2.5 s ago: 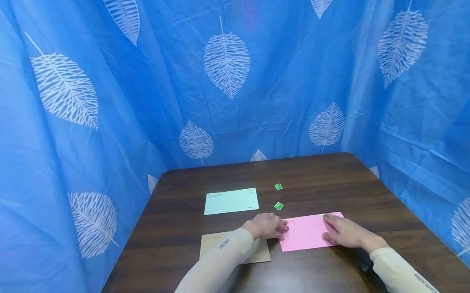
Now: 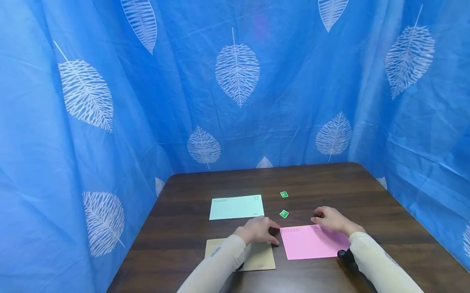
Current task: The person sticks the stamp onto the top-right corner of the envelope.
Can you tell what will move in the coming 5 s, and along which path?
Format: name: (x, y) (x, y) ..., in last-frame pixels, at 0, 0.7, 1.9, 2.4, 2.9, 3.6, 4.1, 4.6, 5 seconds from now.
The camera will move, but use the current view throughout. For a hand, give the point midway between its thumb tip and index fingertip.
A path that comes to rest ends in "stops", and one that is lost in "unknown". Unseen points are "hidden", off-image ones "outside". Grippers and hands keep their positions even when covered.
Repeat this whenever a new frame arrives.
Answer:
left hand: (282, 239) (273, 234) (265, 235) (262, 236) (258, 239) stops
right hand: (316, 217) (302, 214) (294, 214) (290, 214) stops

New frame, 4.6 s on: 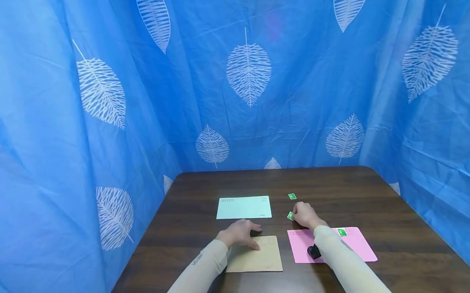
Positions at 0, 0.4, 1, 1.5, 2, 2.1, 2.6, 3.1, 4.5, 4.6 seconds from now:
green postage stamp: (291, 216) (291, 216) (290, 217) (288, 217) (289, 217) (289, 217) (287, 218) (284, 219) (280, 222) (279, 222)
right hand: (296, 217) (296, 217) (295, 216) (293, 216) (293, 216) (293, 216) (291, 217) (288, 218) (284, 221) (284, 222)

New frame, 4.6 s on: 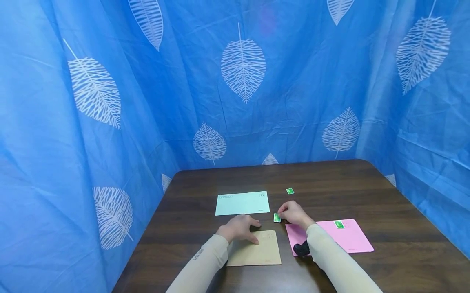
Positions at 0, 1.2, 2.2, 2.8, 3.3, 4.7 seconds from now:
green postage stamp: (277, 217) (273, 220) (269, 223) (267, 224) (266, 226) (265, 230)
right hand: (281, 216) (277, 218) (273, 221) (270, 223) (269, 224) (267, 229)

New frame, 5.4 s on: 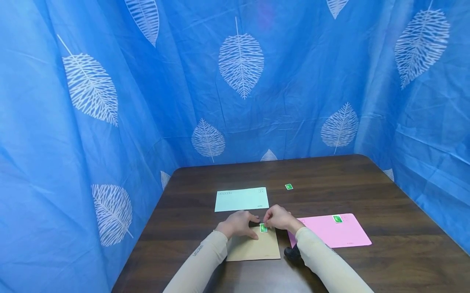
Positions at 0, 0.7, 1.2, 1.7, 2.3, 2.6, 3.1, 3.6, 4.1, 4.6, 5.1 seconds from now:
right hand: (267, 226) (266, 229) (266, 229) (267, 225) (268, 243) stops

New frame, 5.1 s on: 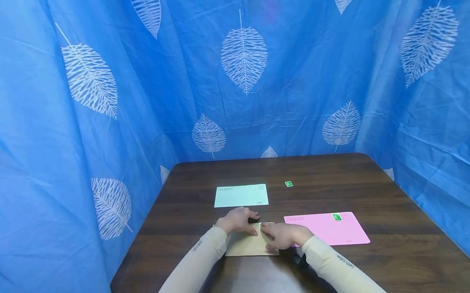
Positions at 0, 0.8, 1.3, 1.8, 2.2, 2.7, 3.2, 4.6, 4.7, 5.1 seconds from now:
left hand: (260, 228) (261, 228) (261, 227) (261, 224) (261, 218) (257, 210) (253, 206) (249, 203) stops
right hand: (266, 241) (268, 234) (271, 225) (273, 216) (279, 212) (287, 210) (295, 205) (290, 193) (290, 193) (292, 188)

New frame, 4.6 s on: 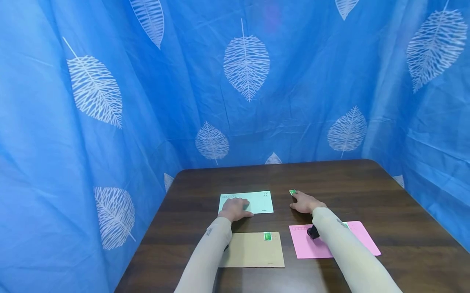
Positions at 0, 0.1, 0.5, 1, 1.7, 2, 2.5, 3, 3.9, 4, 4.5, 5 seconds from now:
green postage stamp: (293, 192) (293, 192) (293, 193) (293, 193) (292, 194) (292, 194) (288, 194) (276, 194) (269, 198) (269, 198) (263, 197) (261, 197)
right hand: (295, 200) (295, 200) (297, 195) (296, 193) (297, 194) (297, 195) (294, 195) (280, 194) (272, 196) (271, 196) (267, 197) (264, 196)

